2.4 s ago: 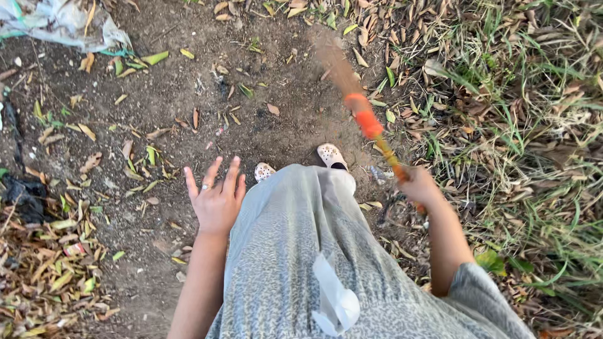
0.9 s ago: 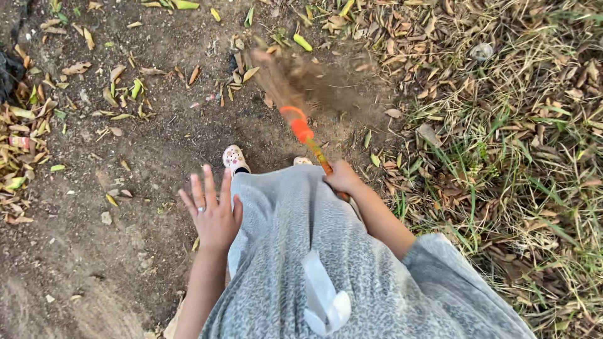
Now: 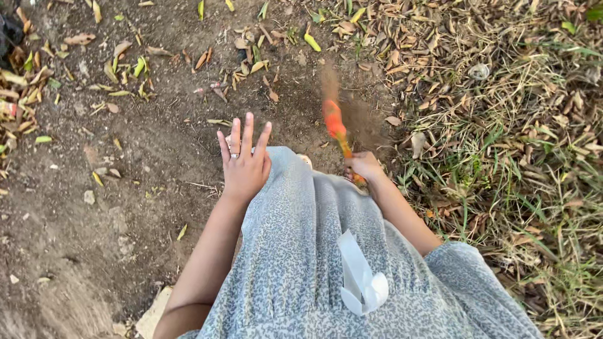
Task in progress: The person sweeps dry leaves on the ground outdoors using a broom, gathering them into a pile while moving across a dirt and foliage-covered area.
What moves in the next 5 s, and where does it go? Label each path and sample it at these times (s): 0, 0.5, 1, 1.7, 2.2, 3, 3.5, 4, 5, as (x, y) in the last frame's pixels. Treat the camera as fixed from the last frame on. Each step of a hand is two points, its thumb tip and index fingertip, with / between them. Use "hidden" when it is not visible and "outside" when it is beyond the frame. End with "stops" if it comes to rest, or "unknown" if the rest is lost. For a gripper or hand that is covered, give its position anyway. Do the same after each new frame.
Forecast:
stick broom with orange collar and colorful handle: (335, 125) (369, 115) (250, 83) (301, 105) (51, 57) (340, 4) outside outside outside
left hand: (265, 153)/(268, 125) (233, 162)/(226, 134) (184, 195)/(165, 169) (82, 124)/(56, 93) (2, 142)/outside (47, 48)/(24, 12) outside outside outside
right hand: (347, 164)/(347, 163) (400, 164)/(398, 160) (268, 111)/(269, 113) (307, 131)/(308, 132) (90, 99)/(91, 97) (330, 44)/(334, 45) outside outside outside

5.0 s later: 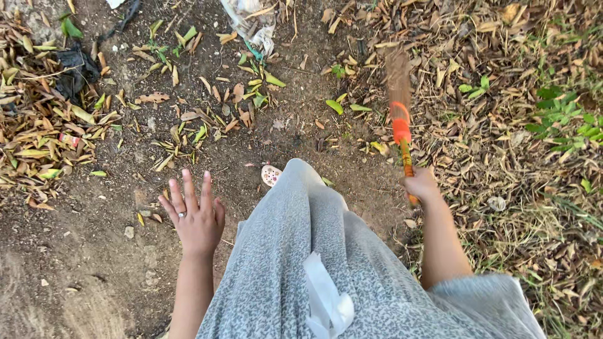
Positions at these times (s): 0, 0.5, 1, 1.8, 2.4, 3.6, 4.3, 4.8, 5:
stick broom with orange collar and colorful handle: (401, 130) (288, 149) (380, 94) (310, 104) (198, 114) (326, 196) (350, 206) (182, 154) (187, 163)
left hand: (215, 199)/(207, 174) (213, 192)/(204, 166) (196, 220)/(185, 196) (185, 218)/(170, 196) (186, 259)/(166, 242) outside/(239, 332) outside/(185, 334) outside outside/(128, 337)
right hand: (400, 181)/(402, 177) (348, 216)/(337, 191) (379, 136)/(380, 134) (351, 170)/(348, 156) (250, 160)/(250, 155) (350, 231)/(351, 231) (356, 230)/(359, 230) (215, 173)/(217, 170) (247, 202)/(251, 205)

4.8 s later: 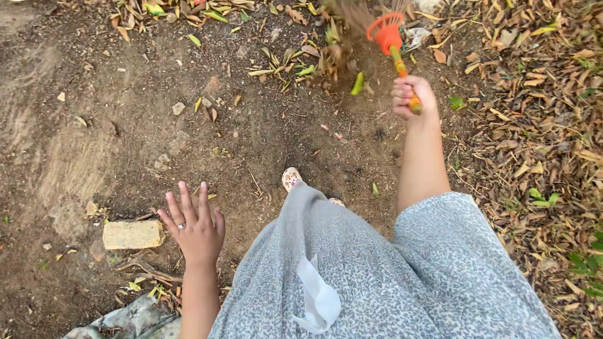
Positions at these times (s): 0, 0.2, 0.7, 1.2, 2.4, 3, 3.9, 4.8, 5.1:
stick broom with orange collar and colorful handle: (389, 39) (418, 39) (428, 176) (330, 58) (365, 171) (268, 60) (269, 215) (198, 195) (191, 216)
left hand: (215, 209)/(204, 185) (227, 187)/(218, 161) (241, 170)/(239, 143) (213, 194)/(204, 169) (238, 168)/(239, 139) (208, 216)/(188, 195) (288, 299)/(259, 296) (164, 310)/(132, 307) (131, 328)/(99, 324)
right hand: (396, 78)/(401, 76) (428, 115)/(431, 120) (422, 209)/(424, 210) (341, 88)/(349, 88) (374, 192)/(377, 194) (316, 118)/(318, 115) (288, 213)/(291, 211) (241, 193)/(231, 189) (220, 212)/(223, 210)

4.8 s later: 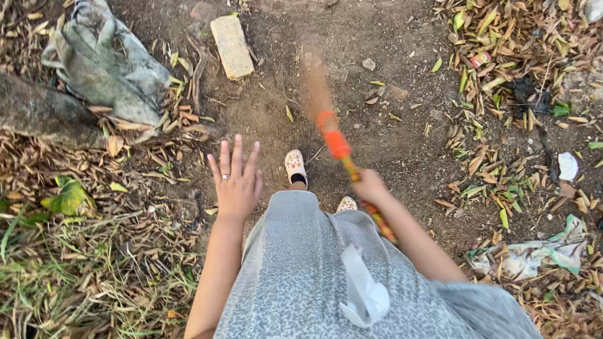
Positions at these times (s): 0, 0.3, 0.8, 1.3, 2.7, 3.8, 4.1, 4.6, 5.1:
stick broom with orange collar and colorful handle: (336, 143) (303, 133) (454, 96) (338, 107) (532, 144) outside (574, 172) outside (565, 192)
left hand: (257, 172)/(257, 145) (228, 143)/(228, 115) (254, 103)/(261, 73) (315, 62)/(331, 29) (581, 27)/outside outside outside outside outside
right hand: (354, 187)/(350, 172) (317, 161)/(318, 162) (427, 137)/(436, 137) (349, 138)/(349, 143) (507, 155)/(501, 156) (578, 120)/(573, 124) (548, 171)/(542, 176) (582, 104)/(577, 107) (549, 183)/(544, 184)

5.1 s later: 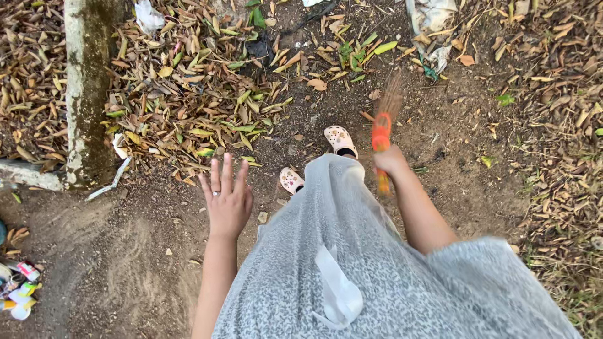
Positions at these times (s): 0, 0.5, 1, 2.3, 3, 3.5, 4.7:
stick broom with orange collar and colorful handle: (381, 137) (402, 75) (412, 81) (322, 78) (436, 119) (329, 105) (389, 38)
left hand: (247, 188)/(244, 162) (300, 149)/(298, 119) (318, 168)/(305, 141) (317, 186)/(305, 160) (295, 182)/(287, 157) (268, 201)/(257, 174) (314, 134)/(307, 103)
right hand: (375, 158)/(376, 160) (428, 127)/(421, 119) (411, 105)/(406, 92) (358, 106)/(352, 103) (450, 155)/(453, 153) (346, 138)/(348, 140) (390, 64)/(388, 64)

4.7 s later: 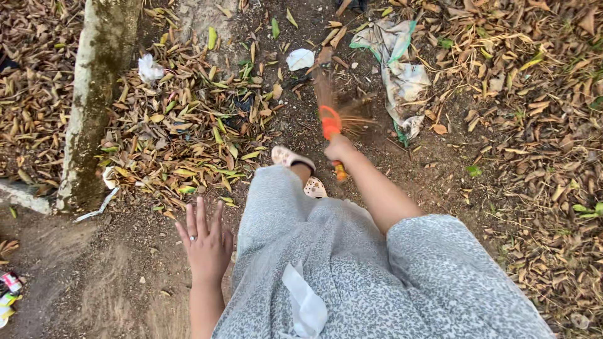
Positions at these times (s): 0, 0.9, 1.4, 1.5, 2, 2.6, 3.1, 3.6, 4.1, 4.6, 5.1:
stick broom with orange collar and colorful handle: (332, 128) (301, 55) (325, 88) (354, 90) (252, 33) (274, 27) (255, 5) outside outside (211, 176) (180, 139)
left hand: (226, 228)/(220, 202) (170, 136)/(159, 108) (175, 85)/(171, 56) (177, 79)/(175, 50) (166, 76)/(162, 45) (157, 118)/(144, 93) (157, 107)/(138, 84) (164, 75)/(140, 59) (199, 115)/(173, 110) (260, 220)/(234, 228) (280, 276)/(258, 286)
right hand: (331, 150)/(332, 149) (307, 86)/(311, 85) (354, 118)/(355, 122) (371, 122)/(373, 127) (289, 75)/(285, 65) (282, 56)/(284, 54) (290, 26)/(284, 26) outside outside (238, 149)/(236, 140) (201, 125)/(203, 121)

